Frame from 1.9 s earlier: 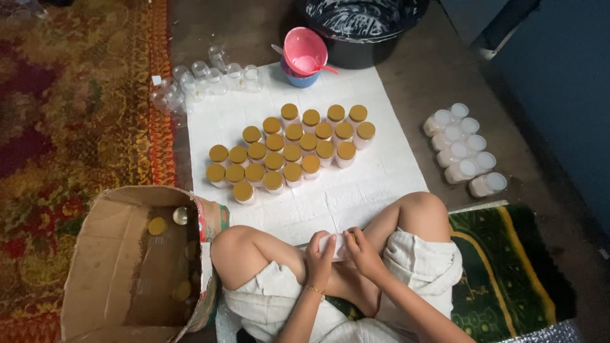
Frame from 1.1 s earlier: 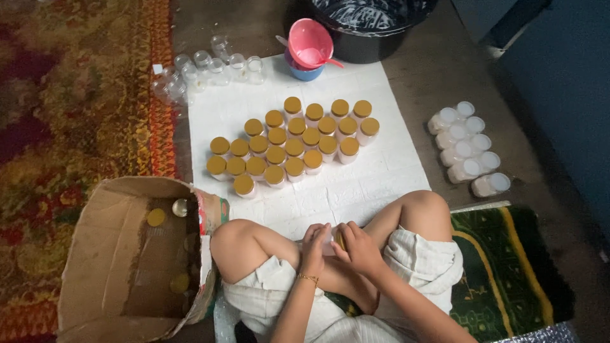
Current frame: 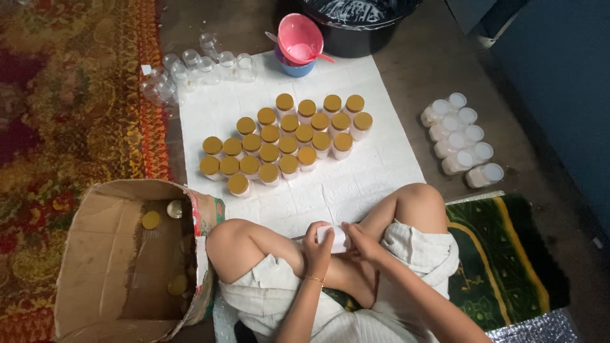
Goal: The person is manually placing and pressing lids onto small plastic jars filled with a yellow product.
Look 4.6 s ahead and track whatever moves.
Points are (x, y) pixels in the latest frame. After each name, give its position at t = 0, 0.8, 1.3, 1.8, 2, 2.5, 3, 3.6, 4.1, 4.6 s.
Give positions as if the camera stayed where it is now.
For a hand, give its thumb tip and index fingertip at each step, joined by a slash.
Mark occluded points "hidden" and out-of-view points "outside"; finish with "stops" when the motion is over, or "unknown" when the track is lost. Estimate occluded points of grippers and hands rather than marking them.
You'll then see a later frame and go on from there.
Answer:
small plastic jar with gold lid: (334, 239) (334, 240) (338, 251) (346, 250) (348, 247) (348, 246) (348, 249) stops
left hand: (333, 229)/(330, 225) (336, 226)/(331, 229) (350, 272)/(341, 247) (346, 260)/(343, 239) (353, 260)/(344, 239) (349, 262)/(345, 235) (352, 271)/(349, 237) (345, 263)/(347, 238) (364, 272)/(351, 242) (355, 259)/(352, 235)
right hand: (344, 224)/(343, 232) (343, 223)/(342, 234) (339, 260)/(336, 241) (339, 233)/(347, 233) (357, 232)/(357, 247) (343, 241)/(357, 240) (346, 262)/(352, 234) (352, 236)/(358, 244) (344, 254)/(352, 238) (352, 249)/(355, 223)

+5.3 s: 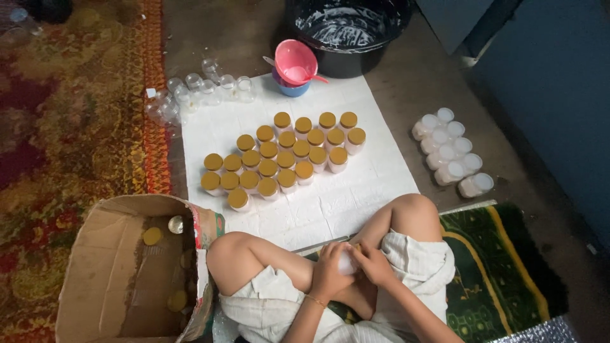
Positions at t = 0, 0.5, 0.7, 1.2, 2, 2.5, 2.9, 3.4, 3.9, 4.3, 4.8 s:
small plastic jar with gold lid: (347, 261) (330, 250) (331, 243) (329, 248) (344, 263) (340, 259) (343, 263) (342, 261) (344, 264) (339, 263) (340, 261)
left hand: (354, 272)/(349, 245) (325, 230)/(327, 235) (326, 229)/(325, 227) (343, 265)/(330, 236) (347, 274)/(342, 250) (348, 280)/(337, 252) (341, 278)/(341, 255) (344, 282)/(340, 250) (341, 273)/(341, 251) (339, 284)/(341, 253) (345, 272)/(338, 249)
right hand: (351, 249)/(356, 257) (332, 252)/(331, 236) (343, 230)/(340, 228) (341, 238)/(337, 231) (341, 244)/(345, 251) (335, 258)/(345, 253) (342, 253)/(346, 253) (338, 258)/(348, 253) (346, 246)/(348, 253) (335, 276)/(339, 250) (340, 248)/(346, 250)

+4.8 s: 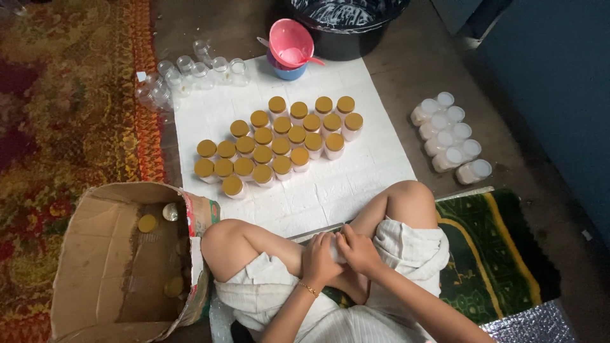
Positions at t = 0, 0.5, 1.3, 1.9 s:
small plastic jar with gold lid: (337, 250) (336, 254) (339, 272) (341, 267)
left hand: (343, 260)/(336, 238) (311, 231)/(338, 238) (345, 284)/(339, 260) (351, 291)/(337, 252)
right hand: (338, 237)/(343, 240) (331, 273)/(335, 236) (357, 254)/(346, 251) (345, 288)/(340, 275)

